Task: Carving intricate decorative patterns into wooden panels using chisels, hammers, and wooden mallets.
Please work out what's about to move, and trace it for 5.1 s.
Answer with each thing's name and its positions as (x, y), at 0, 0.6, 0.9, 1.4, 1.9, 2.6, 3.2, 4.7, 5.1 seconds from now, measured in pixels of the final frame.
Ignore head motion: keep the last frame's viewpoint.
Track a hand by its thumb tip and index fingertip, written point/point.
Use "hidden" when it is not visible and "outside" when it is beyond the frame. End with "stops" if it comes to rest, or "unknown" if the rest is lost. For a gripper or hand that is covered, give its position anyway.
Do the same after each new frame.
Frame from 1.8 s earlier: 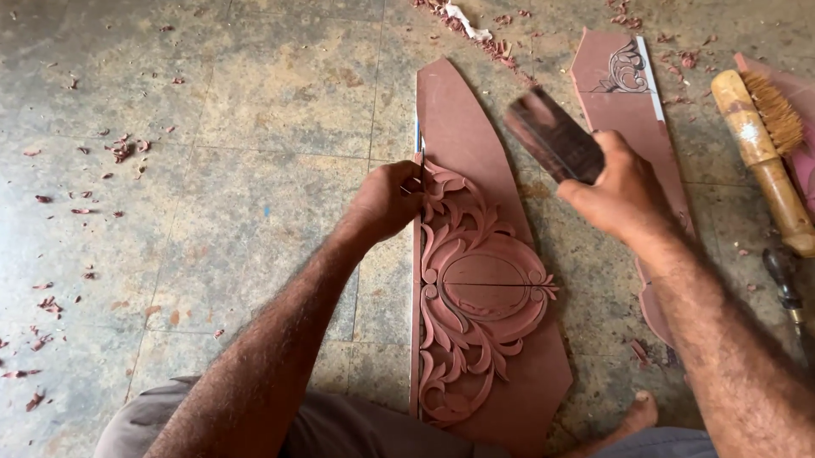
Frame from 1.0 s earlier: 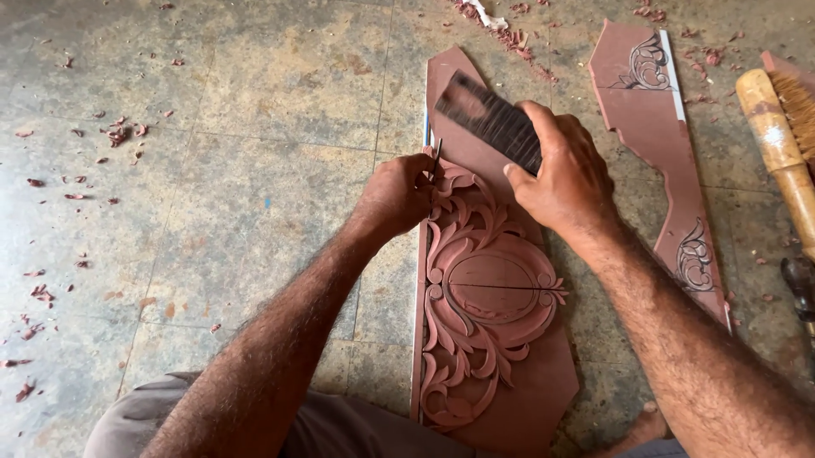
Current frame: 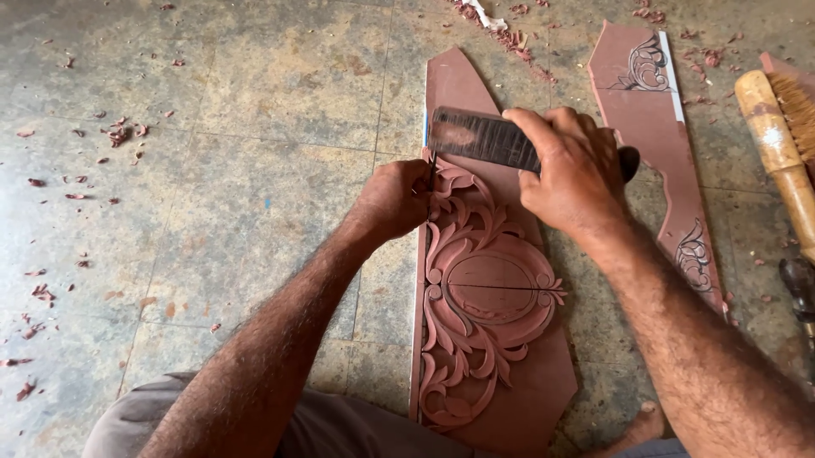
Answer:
dark wooden mallet: (522, 144) (518, 150) (519, 141) (517, 145) (517, 152) (698, 206) (752, 264) (640, 262) (638, 274)
thin metal chisel: (432, 170) (432, 170) (430, 161) (435, 172) (438, 171) (362, 155) (379, 226) (406, 271) hidden
left hand: (437, 203)/(436, 191) (428, 193)/(435, 194) (433, 190)/(435, 186) (426, 191)/(437, 190) (431, 191)/(439, 192) (373, 177)/(378, 153) (385, 240)/(390, 219) (402, 288)/(400, 301) (431, 295)/(410, 305)
right hand: (520, 177)/(518, 110) (519, 185)/(518, 118) (520, 177)/(523, 114) (515, 174)/(518, 111) (514, 186)/(518, 121) (656, 244)/(683, 191) (704, 295)/(726, 255) (613, 285)/(646, 271) (614, 286)/(650, 277)

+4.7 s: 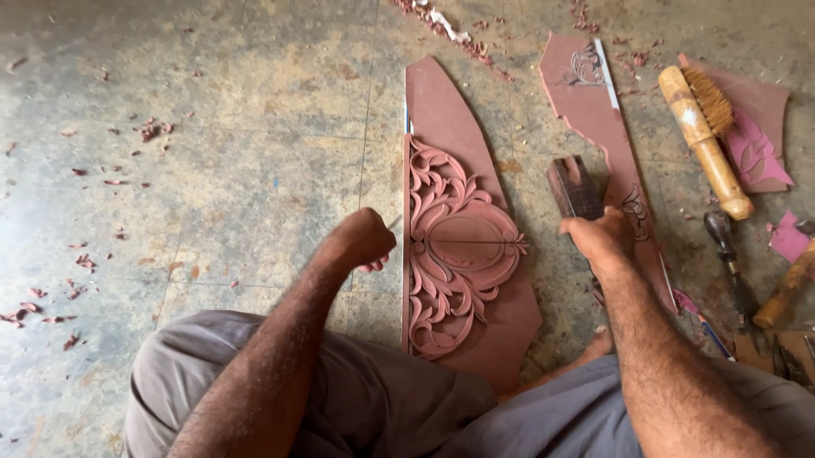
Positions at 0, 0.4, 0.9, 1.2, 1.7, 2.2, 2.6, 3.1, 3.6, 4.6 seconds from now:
dark wooden mallet: (583, 206) (582, 216) (587, 212) (587, 212) (587, 212) (572, 214) (497, 125) (467, 116) (459, 105) (469, 107)
thin metal chisel: (390, 228) hidden hidden hidden hidden (373, 140) (393, 145) (397, 144) (404, 148) (412, 152)
left hand: (387, 242)/(385, 254) (412, 246)/(394, 256) (416, 256)/(402, 249) (418, 260)/(409, 252) (410, 236)/(401, 244) (390, 155)/(384, 144) (404, 161)/(398, 150) (400, 160)/(398, 151) (412, 163)/(405, 153) (417, 170)/(412, 156)
right hand: (564, 228)/(592, 217) (564, 229)/(595, 221) (518, 257)/(536, 264) (516, 269)/(537, 278) (544, 256)/(548, 262) (552, 226)/(590, 219) (502, 159)/(511, 105) (476, 150)/(463, 89) (457, 140)/(456, 78) (468, 141)/(466, 86)

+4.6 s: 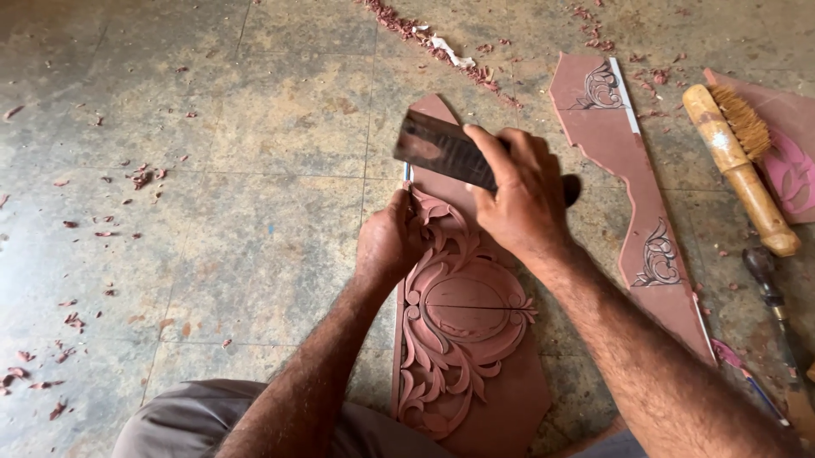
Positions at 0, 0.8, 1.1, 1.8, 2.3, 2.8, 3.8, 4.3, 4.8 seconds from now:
dark wooden mallet: (474, 158) (474, 162) (468, 156) (459, 169) (466, 166) (530, 166) (746, 263) (733, 283) (730, 284)
thin metal chisel: (411, 198) (399, 193) (401, 193) (405, 199) (384, 189) (363, 179) hidden hidden hidden
left hand: (418, 219)/(412, 203) (405, 211)/(405, 206) (406, 211)/(404, 203) (412, 213)/(409, 204) (421, 221)/(411, 208) (374, 186)/(371, 179) unknown
right hand: (474, 192)/(469, 134) (475, 195)/(472, 134) (469, 189)/(467, 128) (457, 191)/(452, 147) (477, 183)/(460, 140) (519, 193)/(531, 142) (718, 281)/(732, 266) (713, 286)/(728, 284) (707, 296)/(736, 277)

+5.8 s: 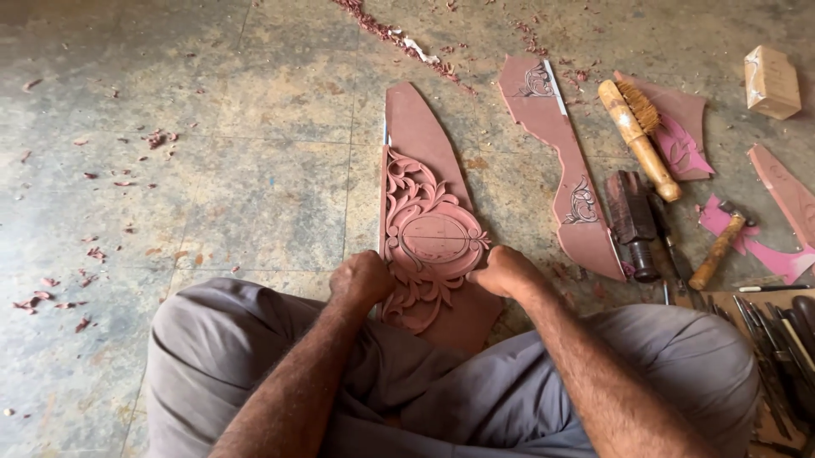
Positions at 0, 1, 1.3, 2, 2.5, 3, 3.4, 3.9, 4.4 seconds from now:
thin metal chisel: hidden hidden (420, 235) (630, 270) (795, 298) hidden hidden hidden hidden
reddish panel with ornate floral carving: (432, 223) (409, 214) stops
left hand: (393, 273)/(375, 276) (366, 256)/(368, 262) (420, 237)/(424, 235) (439, 285)/(428, 241) (441, 280)/(429, 236) (444, 284)/(435, 234) (432, 296)/(397, 241) (424, 304)/(390, 249) (424, 308)/(380, 250)
right hand: (468, 277)/(491, 269) (451, 258)/(451, 249) (426, 249)/(415, 252) (645, 205)/(634, 205) (781, 310)/(769, 312) (738, 354)/(736, 358) unknown

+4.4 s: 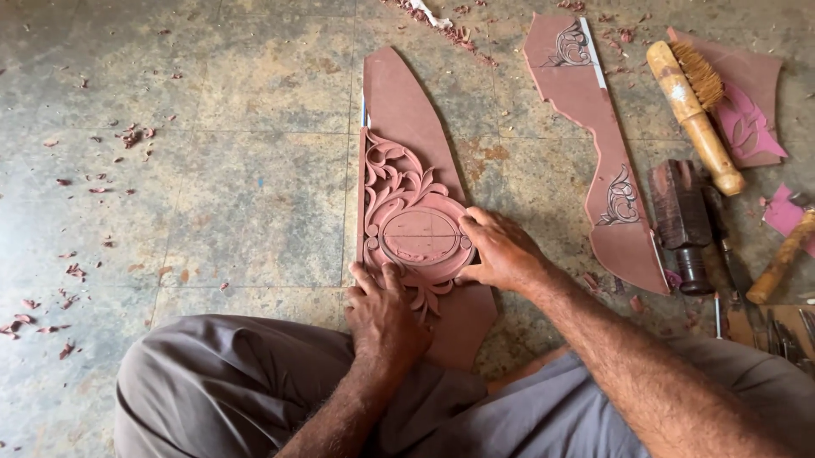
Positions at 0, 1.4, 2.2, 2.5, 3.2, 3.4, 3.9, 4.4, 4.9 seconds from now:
reddish panel with ornate floral carving: (416, 220) (417, 218) (411, 219) (409, 221) (400, 215) (402, 215) (403, 213) (408, 204) (410, 204)
left hand: (429, 328)/(380, 262) (442, 319)/(433, 239) (391, 333)/(356, 302) (391, 342)/(349, 282) (388, 339)/(339, 274) (389, 340)/(340, 275) (431, 293)/(413, 233) (437, 269)/(434, 229) (439, 267)/(430, 220)
right hand: (464, 276)/(466, 215) (467, 268)/(460, 219) (460, 275)/(456, 217) (458, 276)/(454, 217) (443, 275)/(445, 222) (446, 275)/(449, 228) (443, 268)/(447, 221) (455, 256)/(454, 201) (790, 301)/(794, 296)

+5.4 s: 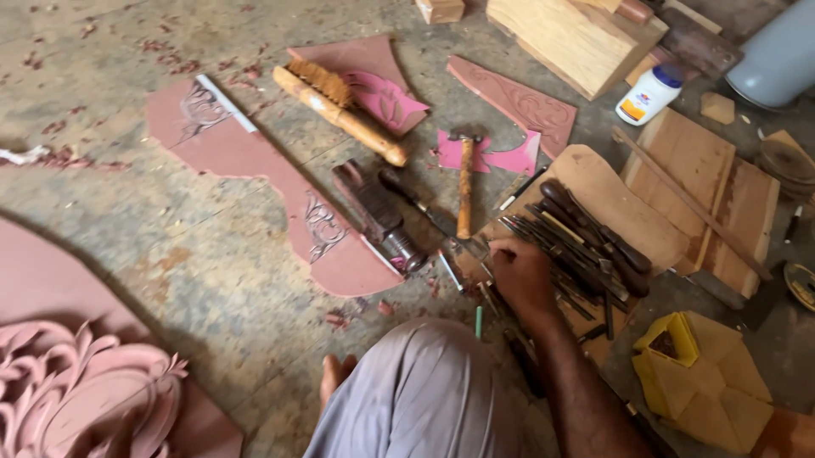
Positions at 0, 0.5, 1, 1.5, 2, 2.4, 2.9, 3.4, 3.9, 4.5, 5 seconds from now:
reddish panel with ornate floral carving: (76, 375) (76, 375) (76, 375) (76, 375) (76, 375) (76, 375) (76, 375) (86, 421) (82, 424) (81, 418) (66, 427)
left hand: (328, 359)/(358, 360) (327, 371)/(341, 364) outside/(300, 423) outside outside outside outside (147, 453)/outside (132, 422)/(123, 416) stops
right hand: (498, 249)/(493, 245) (440, 228)/(436, 218) (454, 237)/(463, 231) (461, 244)/(475, 241) (314, 429)/(330, 437) (272, 447)/(281, 445) (211, 420)/(246, 405) (210, 404)/(239, 387) (207, 397)/(238, 390) (201, 397)/(235, 392) (422, 203)/(444, 190)

